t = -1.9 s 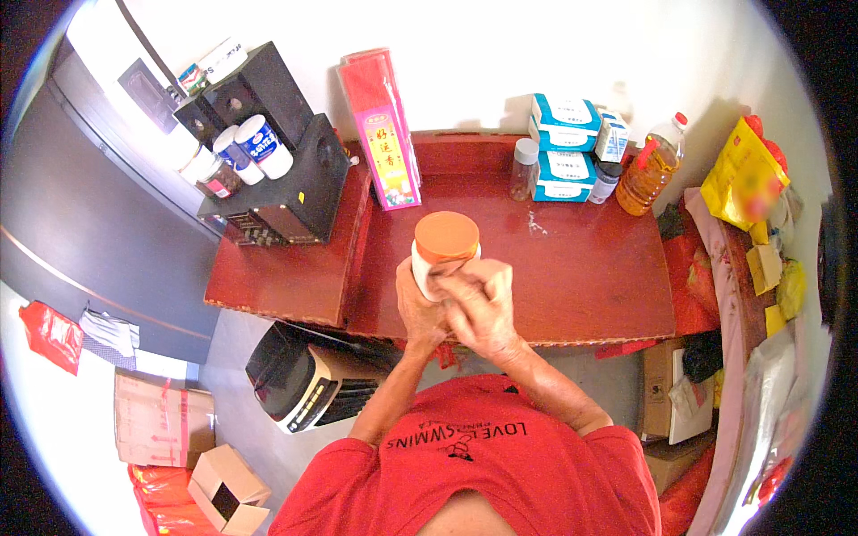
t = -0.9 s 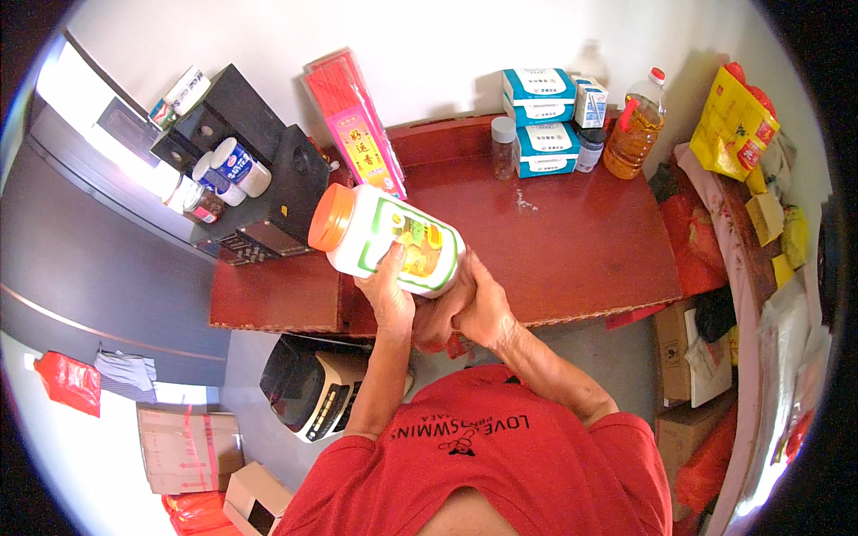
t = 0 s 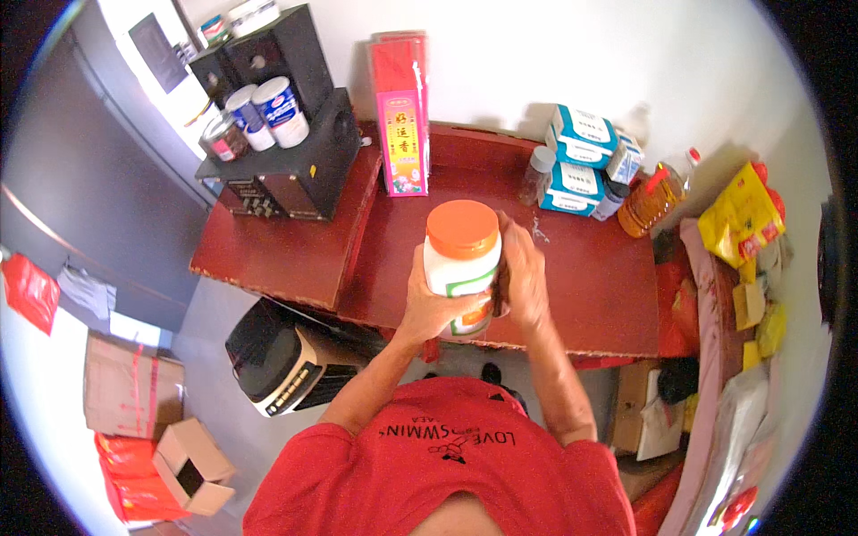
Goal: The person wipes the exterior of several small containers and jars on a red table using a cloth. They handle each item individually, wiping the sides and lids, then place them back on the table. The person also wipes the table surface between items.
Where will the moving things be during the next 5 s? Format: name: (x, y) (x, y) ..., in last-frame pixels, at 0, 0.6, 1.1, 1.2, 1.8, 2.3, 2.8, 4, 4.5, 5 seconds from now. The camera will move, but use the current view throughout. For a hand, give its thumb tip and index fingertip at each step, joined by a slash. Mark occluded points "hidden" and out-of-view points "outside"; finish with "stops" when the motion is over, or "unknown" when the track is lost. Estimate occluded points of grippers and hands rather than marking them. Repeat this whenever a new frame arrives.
white jar with orange lid: (463, 261) (454, 248) (464, 256) (468, 251) (483, 188) (496, 167) (512, 163) stops
brown wiping cloth: (501, 275) (492, 275) (498, 303) (500, 316) (531, 277) (542, 289) (545, 293) (542, 310) (473, 204) (454, 209)
blue and white can with white lid: (282, 113) (282, 113) (282, 113) (282, 113) (282, 113) (282, 113) (282, 113) (293, 118) (452, 232) (463, 261)
left hand: (482, 295)/(450, 241) (451, 265)/(434, 244) (479, 295)/(454, 237) (481, 294)/(465, 238) (497, 211)/(472, 181) (508, 188)/(488, 160) (518, 191)/(492, 150) (321, 120)/(277, 125) (469, 244)/(446, 205) (466, 277)/(449, 234)
right hand: (503, 237)/(496, 218) (433, 287)/(429, 254) (509, 258)/(492, 250) (514, 262)/(489, 260) (527, 278)/(530, 262) (526, 290)/(531, 272) (532, 293)/(537, 276) (522, 299)/(530, 283) (480, 235)/(483, 199) (453, 217)/(452, 211)

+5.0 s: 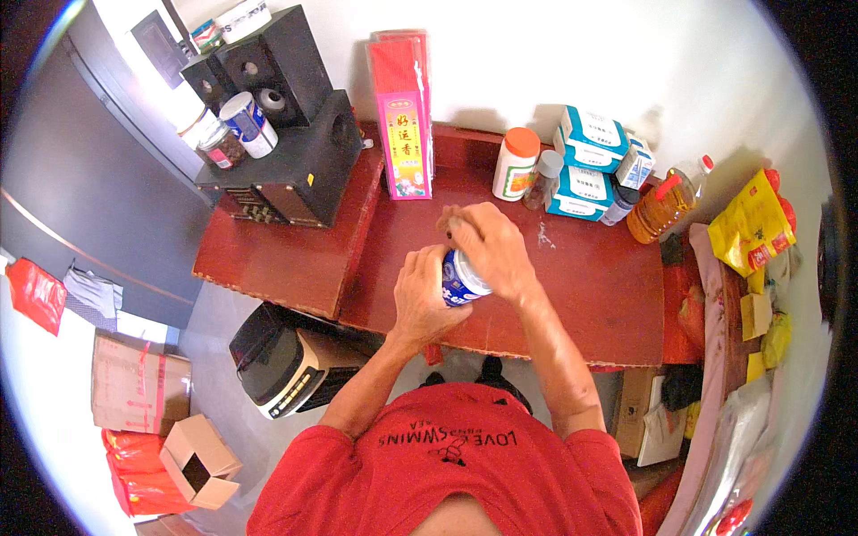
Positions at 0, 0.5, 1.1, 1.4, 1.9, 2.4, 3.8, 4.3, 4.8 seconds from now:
brown wiping cloth: (453, 225) (427, 247) (432, 263) (451, 274) (460, 283) (445, 240) (418, 293) (468, 290) (441, 263)
blue and white can with white lid: (463, 277) (438, 287) (407, 239) (410, 258) (407, 253) (422, 296) (396, 297) (411, 302) (427, 307)
left hand: (466, 292)/(448, 250) (456, 303)/(429, 252) (393, 251)/(406, 232) (401, 265)/(399, 226) (427, 263)/(386, 232) (420, 307)/(406, 258) (434, 317)/(405, 266) (454, 334)/(414, 270) (466, 348)/(387, 248)
right hand: (451, 235)/(451, 226) (439, 249)/(427, 237) (408, 320)/(406, 296) (472, 253)/(453, 229) (454, 288)/(463, 261) (458, 256)/(433, 230) (424, 331)/(426, 281) (415, 354)/(407, 320) (460, 267)/(437, 259)

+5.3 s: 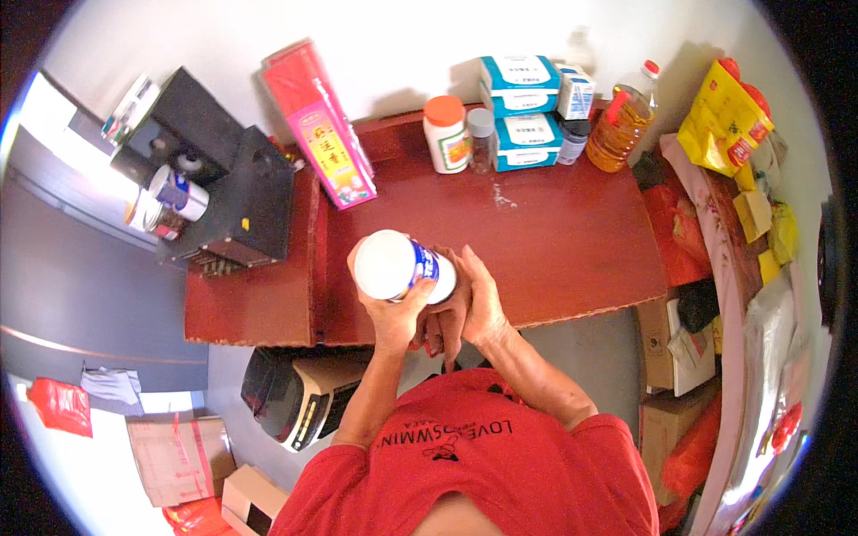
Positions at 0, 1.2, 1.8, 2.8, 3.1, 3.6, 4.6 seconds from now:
brown wiping cloth: (446, 315) (577, 267) (581, 266) (549, 309) (521, 287) (366, 259) (418, 253)
blue and white can with white lid: (405, 269) (481, 173) (486, 168) stops
blue and white can with white lid: (180, 193) (180, 193) (180, 193) (174, 187) (197, 195) (363, 246) (380, 257)
left hand: (427, 277)/(385, 238) (496, 185)/(460, 169) (503, 191)/(456, 170) (192, 176)/(156, 198) (225, 183)/(175, 194) (400, 264)/(347, 244) (411, 261)/(348, 223)
right hand: (468, 246)/(429, 249) (548, 269)/(552, 251) (556, 269)/(558, 250) (518, 287)/(525, 272) (515, 282)/(523, 269) (368, 297)/(349, 252) (419, 243)/(398, 221)

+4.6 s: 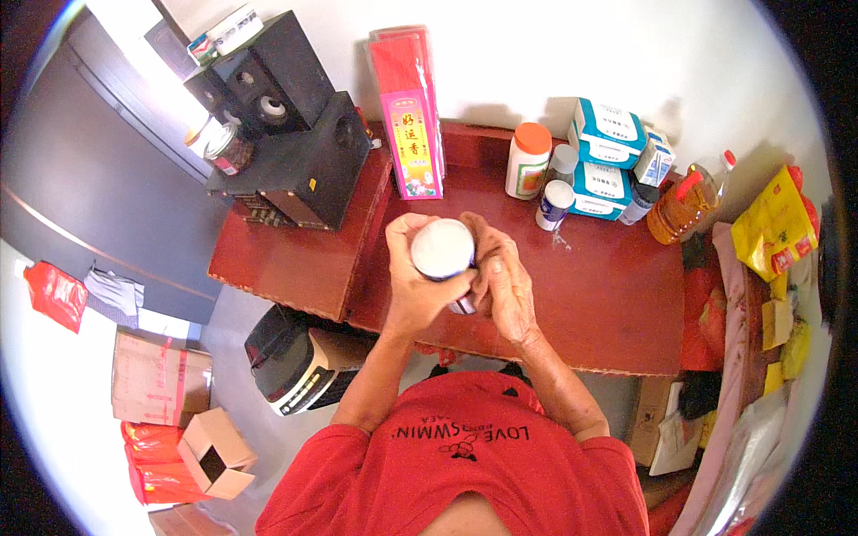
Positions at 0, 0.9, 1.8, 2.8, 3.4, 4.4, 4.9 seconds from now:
brown wiping cloth: (483, 268) (489, 302) (462, 301) (459, 318) (514, 234) (531, 314) (539, 319)
blue and white can with white lid: (446, 261) (463, 240) (453, 224) (431, 230) (490, 254) (517, 202) (530, 206)
left hand: (473, 274)/(426, 219) (478, 262)/(440, 206) (454, 235)/(413, 188) (455, 243)/(413, 197) (507, 283)/(478, 229) (531, 220)/(508, 194) (542, 222)/(514, 191)
right hand: (488, 260)/(472, 232) (489, 274)/(500, 223) (490, 254)/(485, 226) (484, 248)/(447, 254) (503, 245)/(505, 224) (542, 299)/(553, 276) (550, 296)/(559, 278)

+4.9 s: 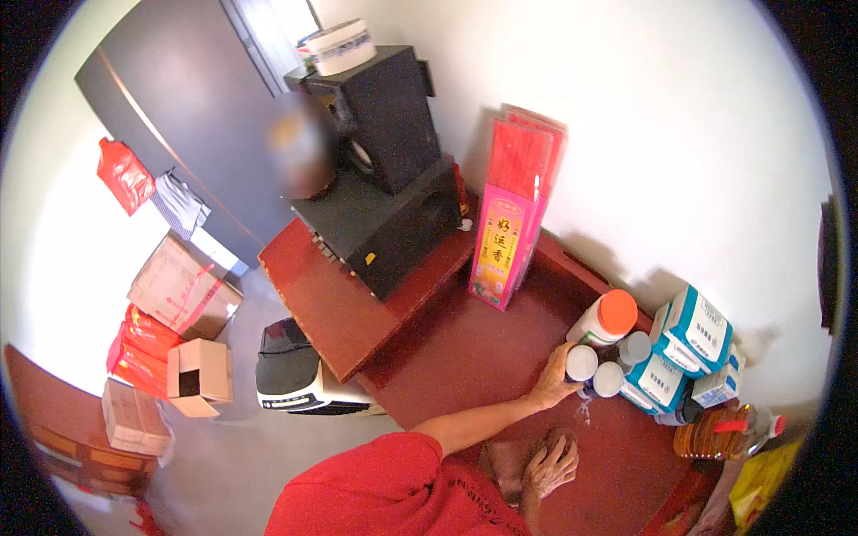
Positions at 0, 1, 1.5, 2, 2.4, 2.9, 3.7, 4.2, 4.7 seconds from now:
brown wiping cloth: (523, 462) (492, 464) (484, 449) (391, 390) (437, 445) (427, 401) (417, 439) (394, 433) (432, 430)
clear jar with pink label: hidden (326, 160) (321, 236) (377, 409) (424, 413) (402, 435) (395, 409) (389, 378) (412, 391)
left hand: (583, 382)/(575, 340) (346, 172)/(305, 164) (348, 265)/(309, 215) (413, 430)/(392, 374) (427, 439)/(423, 394) (429, 448)/(419, 401) (403, 445)/(420, 378) (385, 411)/(408, 341) (383, 398)/(420, 346)
right hand: (547, 448)/(565, 437) (508, 461)/(530, 451) (488, 435)/(515, 421) (388, 382)/(397, 366) (366, 437)/(362, 413) (414, 402)/(424, 390) (453, 426)/(455, 383) (410, 420)/(438, 394) (434, 428)/(465, 410)

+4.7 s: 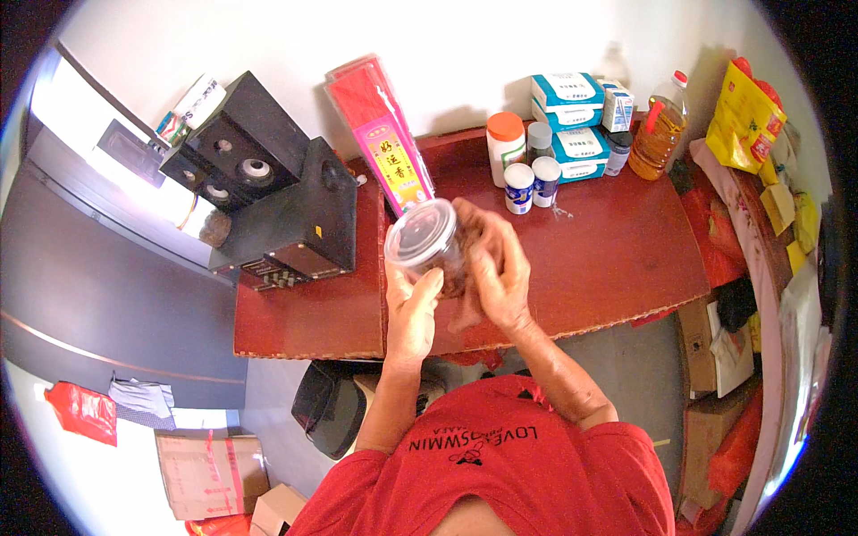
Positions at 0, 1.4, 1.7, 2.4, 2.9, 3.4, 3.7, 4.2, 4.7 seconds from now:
brown wiping cloth: (472, 257) (490, 300) (508, 294) (472, 309) (558, 302) (429, 336) (465, 339) (564, 285) (564, 291)
clear jar with pink label: (429, 244) (447, 301) (443, 313) (432, 325) (366, 309) (368, 325) (414, 294) (467, 208) (468, 184)
left hand: (417, 268)/(404, 229) (438, 332)/(424, 268) (446, 347)/(408, 276) (426, 353)/(415, 296) (340, 327)/(358, 302) (352, 346)/(360, 325) (399, 303)/(408, 295) (462, 210)/(464, 215) (468, 181)/(465, 195)
right hand: (471, 251)/(473, 217) (482, 253)/(458, 261) (482, 281)/(492, 281) (465, 270)/(439, 279) (562, 285)/(569, 267) (428, 346)/(410, 323) (482, 347)/(466, 341) (560, 287)/(561, 263) (561, 293)/(560, 269)

